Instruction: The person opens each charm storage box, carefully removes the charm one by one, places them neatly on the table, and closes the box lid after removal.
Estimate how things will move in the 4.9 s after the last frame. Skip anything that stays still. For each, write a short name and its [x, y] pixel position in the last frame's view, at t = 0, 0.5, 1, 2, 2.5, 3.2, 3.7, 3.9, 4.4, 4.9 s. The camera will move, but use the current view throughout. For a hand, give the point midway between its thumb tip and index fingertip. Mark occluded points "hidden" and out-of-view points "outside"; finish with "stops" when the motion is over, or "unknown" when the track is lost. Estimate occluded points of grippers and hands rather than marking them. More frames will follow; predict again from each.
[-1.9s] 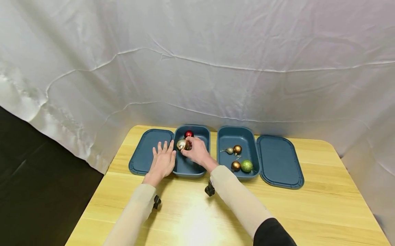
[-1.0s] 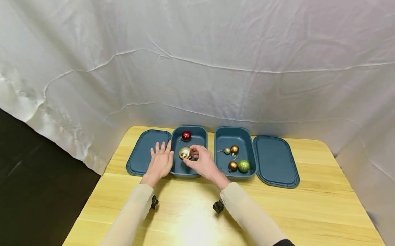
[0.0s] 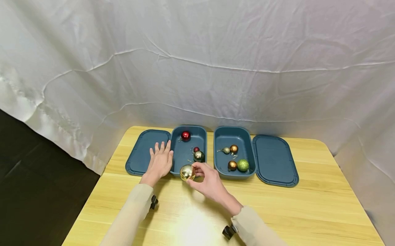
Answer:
large shiny gold bauble: [187, 173] [187, 184] [191, 188] stops
right hand: [190, 174] [191, 185] [194, 189] [195, 188] [196, 187] [199, 167] [195, 155] [195, 154] [195, 154] [192, 151]

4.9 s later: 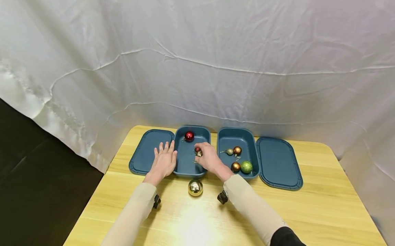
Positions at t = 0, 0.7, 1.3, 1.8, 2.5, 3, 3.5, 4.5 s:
medium shiny gold bauble with string: [200, 154] [199, 157] [194, 157] [188, 158] [190, 156] [197, 161] [200, 170] [211, 184]
right hand: [196, 151] [201, 156] [195, 158] [191, 161] [191, 156] [198, 162] [202, 172] [214, 185]

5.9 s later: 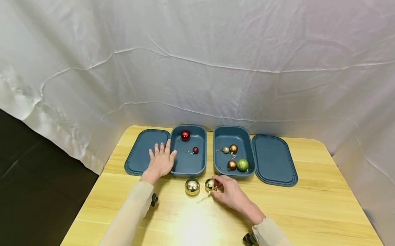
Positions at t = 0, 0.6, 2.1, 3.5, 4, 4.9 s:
small dark red bauble: [195, 150] [195, 150] [195, 150] [195, 150] [195, 150] [187, 152]
right hand: [213, 185] [214, 186] [216, 187] [201, 153] [193, 146] [188, 151]

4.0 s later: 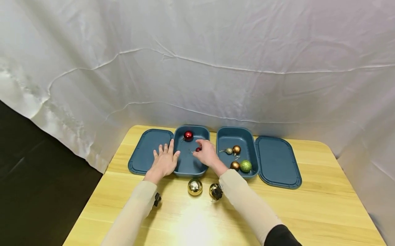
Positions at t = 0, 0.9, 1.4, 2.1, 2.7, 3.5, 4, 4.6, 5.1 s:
small dark red bauble: [198, 150] [190, 153] [189, 152] [188, 151] [198, 153] [211, 163] [220, 172] [228, 181] [233, 185]
right hand: [196, 146] [191, 152] [189, 153] [189, 152] [198, 154] [211, 163] [221, 173] [229, 182] [233, 187]

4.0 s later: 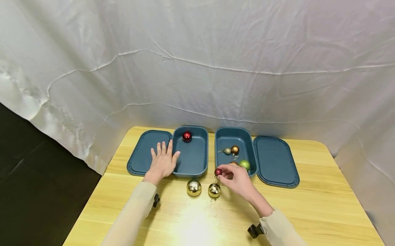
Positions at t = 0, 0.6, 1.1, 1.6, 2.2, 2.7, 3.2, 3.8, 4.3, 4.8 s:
small dark red bauble: [218, 172] [227, 180] [231, 185] [232, 189] [232, 190] [233, 191] [232, 191] [232, 192] [232, 192] hidden
right hand: [219, 173] [227, 182] [232, 186] [234, 189] [234, 191] [234, 192] [234, 192] [230, 176] [206, 149] [192, 139]

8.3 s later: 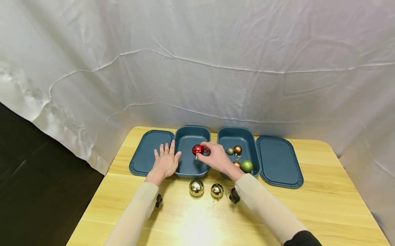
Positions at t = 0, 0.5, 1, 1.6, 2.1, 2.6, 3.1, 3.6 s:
large shiny red bauble: hidden [212, 158] [231, 164] [246, 173] [254, 181] [254, 188] stops

